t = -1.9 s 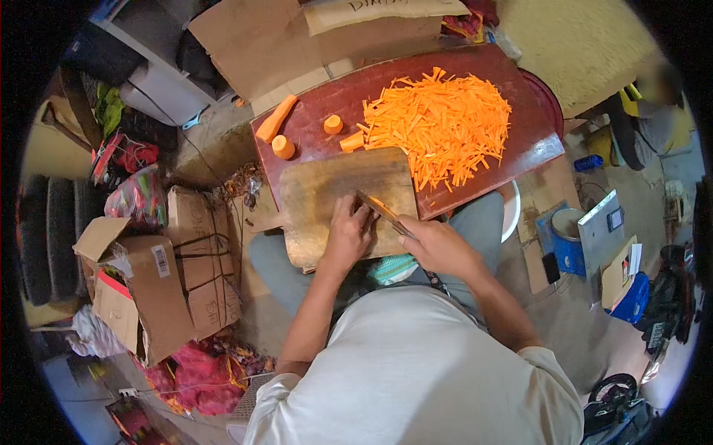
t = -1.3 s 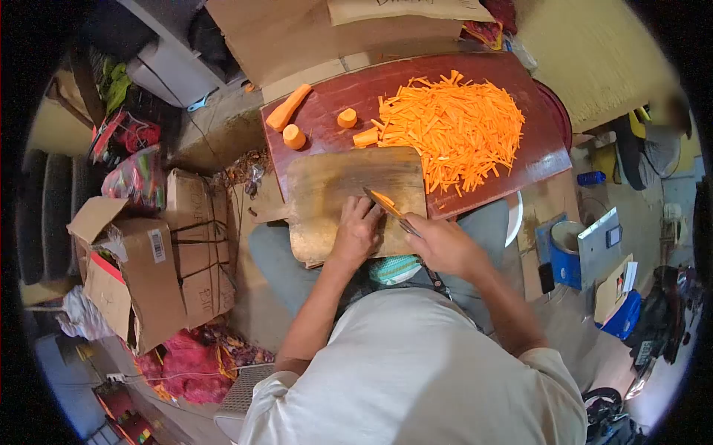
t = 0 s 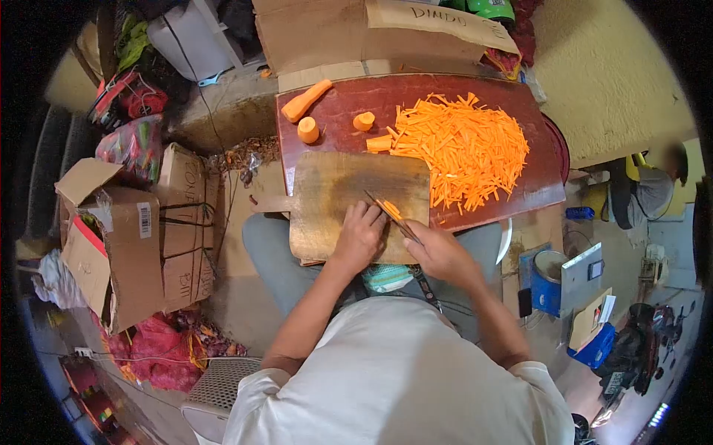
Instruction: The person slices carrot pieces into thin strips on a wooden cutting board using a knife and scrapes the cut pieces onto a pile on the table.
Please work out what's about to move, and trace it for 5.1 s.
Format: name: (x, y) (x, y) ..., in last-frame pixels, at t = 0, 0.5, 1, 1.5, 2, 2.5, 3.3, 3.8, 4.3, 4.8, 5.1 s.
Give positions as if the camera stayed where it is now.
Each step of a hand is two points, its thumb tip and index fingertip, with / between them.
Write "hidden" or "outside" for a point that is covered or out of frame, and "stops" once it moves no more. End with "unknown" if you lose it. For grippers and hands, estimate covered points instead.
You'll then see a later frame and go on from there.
kitchen knife: (392, 217) (384, 209) (385, 212) (399, 202) (423, 175) (481, 139) (493, 189) (466, 192) (419, 220) stops
left hand: (381, 234)/(386, 215) (382, 236)/(386, 218) (381, 234)/(385, 216) (380, 225)/(381, 215) (379, 222)/(379, 218) (382, 223)/(384, 219) (471, 170)/(467, 160) (418, 132)/(420, 130) (387, 140)/(386, 138) (391, 143)/(395, 131) (390, 143)/(397, 128)
right hand: (408, 244)/(404, 229) (398, 237)/(397, 221) (395, 235)/(393, 218) (413, 233)/(407, 217) (439, 194)/(435, 192) (494, 146)/(490, 155) (481, 212)/(484, 198) (470, 229)/(476, 210) (432, 257)/(433, 233) (424, 260)/(427, 235) (425, 260)/(428, 236)

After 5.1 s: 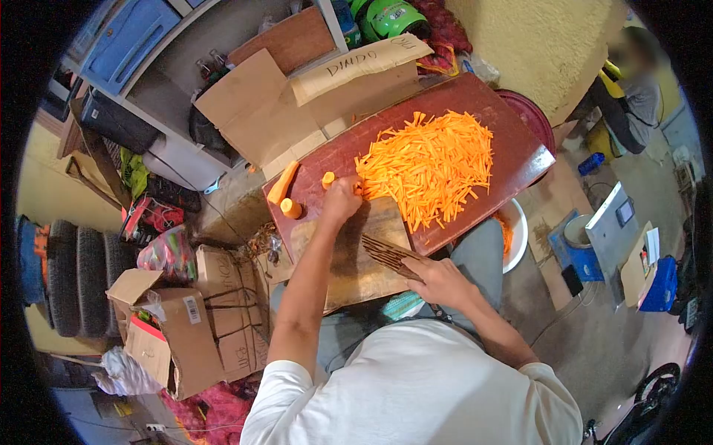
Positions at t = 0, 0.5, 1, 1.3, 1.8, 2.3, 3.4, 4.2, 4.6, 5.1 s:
kitchen knife: (391, 255) (402, 244) (391, 249) (381, 255) (381, 257) (373, 253) (372, 256) (366, 254) (368, 258) (368, 249)
flat-cut carrot piece: (358, 188) (363, 230) (375, 259) (376, 256) (376, 255) (374, 253) (376, 254) (374, 252) (375, 253) (372, 248)
left hand: (356, 193)/(358, 178) (367, 230)/(360, 216) (378, 273)/(368, 246) (383, 267)/(369, 250) (373, 274)/(372, 255) stops
right hand: (410, 283)/(407, 260) (416, 269)/(414, 255) (402, 268)/(404, 266) (392, 272)/(396, 271) (394, 273)/(393, 265) (389, 275)/(389, 264) (389, 273)/(390, 266) (382, 272)/(385, 264) (382, 271)/(381, 260) (385, 265)/(389, 258)

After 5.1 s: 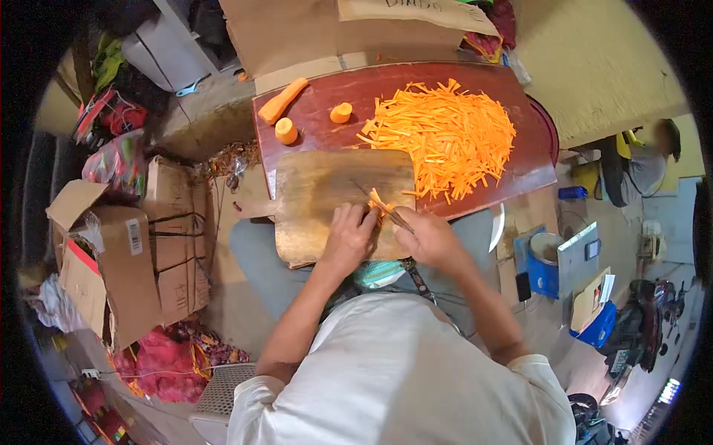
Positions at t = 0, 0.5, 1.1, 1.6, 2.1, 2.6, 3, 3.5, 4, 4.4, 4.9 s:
kitchen knife: (380, 206) (388, 213) (394, 216) (388, 210) (444, 157) (451, 179) (418, 226) (418, 219) (399, 221) (396, 228) (400, 214)
short carrot chunk: (341, 112) (341, 112) (341, 112) (341, 112) (341, 112) (341, 112) (341, 111) (342, 138) (359, 201) stops
left hand: (371, 230)/(374, 212) (373, 229)/(375, 210) (371, 224)/(375, 205) (343, 222)/(344, 215) (400, 187)/(398, 180) (439, 136)/(435, 127) (354, 117)/(350, 98) (346, 143)/(347, 125) (365, 217)/(366, 194) (357, 225)/(365, 203) (362, 221)/(366, 201)
right hand: (397, 229)/(400, 222) (395, 235)/(400, 229) (398, 238)/(398, 227) (411, 232)/(408, 223) (459, 189)/(462, 173) (465, 211)/(468, 194) (424, 251)/(421, 233) (425, 245)/(426, 237) (413, 247)/(410, 225) (410, 263)/(409, 235) (416, 246)/(413, 223)

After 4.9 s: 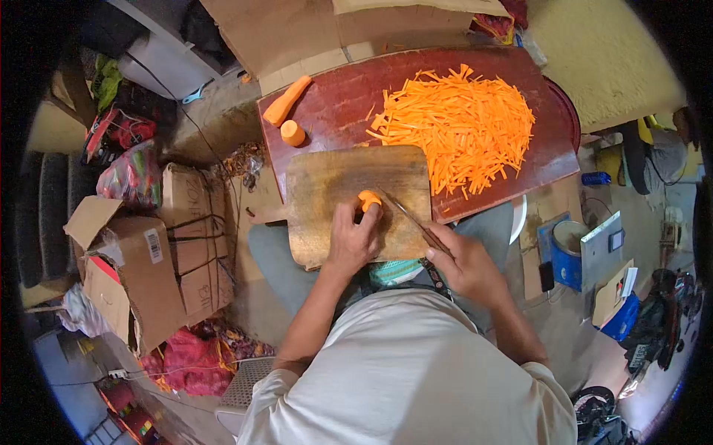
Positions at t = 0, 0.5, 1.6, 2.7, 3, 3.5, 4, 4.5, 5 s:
kitchen knife: (411, 218) (403, 226) (406, 223) (391, 219) (379, 201) (392, 221) (381, 213) stops
right hand: (428, 252)/(426, 226) (424, 268)/(422, 237) (426, 258)/(425, 238) (413, 254)/(412, 228) (399, 232)/(397, 211) (414, 252)/(411, 233) (400, 242)/(398, 224) (393, 233)/(397, 218) (399, 244)/(401, 226)

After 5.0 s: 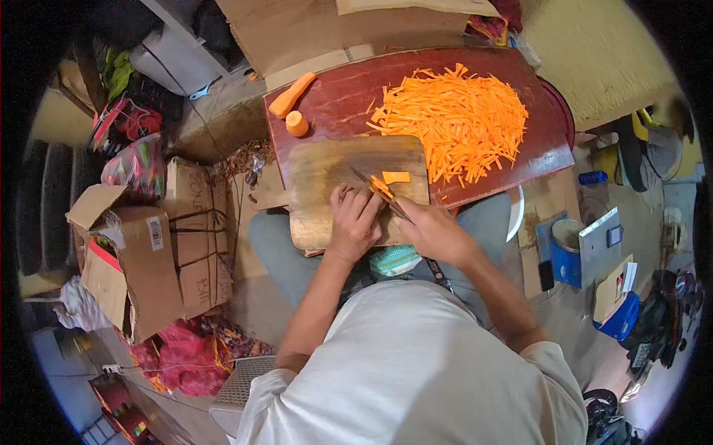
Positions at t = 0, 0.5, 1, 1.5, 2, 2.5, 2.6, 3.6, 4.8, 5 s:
kitchen knife: (381, 194) (369, 182) (393, 204) (373, 188) (394, 203) (378, 191) (376, 189) (389, 191) (374, 190) (381, 188)
right hand: (398, 224)/(399, 207) (386, 209)/(391, 196) (413, 235)/(415, 222) (392, 216)/(397, 204) (415, 233)/(421, 224) (395, 221)/(400, 209) (391, 215)/(397, 203) (395, 211)/(399, 203) (380, 204)/(388, 194) (400, 211)/(407, 206)

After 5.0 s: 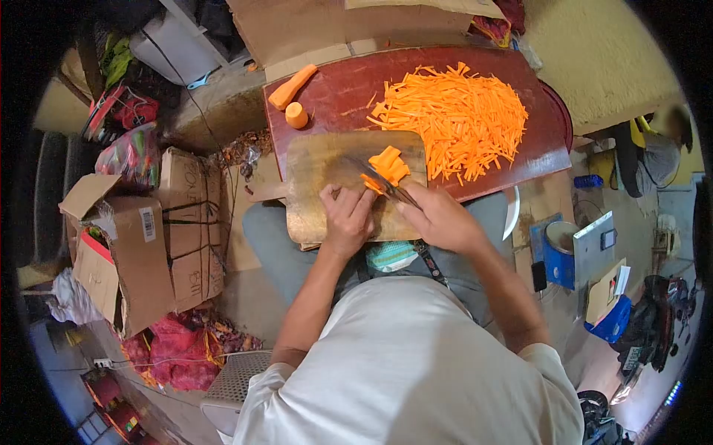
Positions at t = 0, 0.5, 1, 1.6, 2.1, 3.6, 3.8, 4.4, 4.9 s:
kitchen knife: (382, 182) (385, 197) (358, 179) (432, 181) (369, 177) (410, 202) (410, 207) (398, 194) (391, 188)
short carrot chunk: (371, 185) (371, 184) (370, 178) (386, 174) (352, 178) (387, 181) stops
left hand: (366, 208)/(372, 190) (367, 208)/(373, 190) (368, 203)/(370, 188) (380, 193)/(379, 171) (340, 187)/(338, 167) (386, 198)/(387, 186) (386, 201)/(390, 184) (382, 203)/(388, 186) (381, 205)/(387, 186)
right hand: (400, 206)/(407, 201) (406, 223)/(411, 216) (375, 201)/(384, 195) (442, 193)/(435, 199) (377, 189)/(379, 200) (417, 224)/(419, 223) (422, 240)/(426, 233) (408, 222)/(416, 219) (401, 214)/(407, 209)

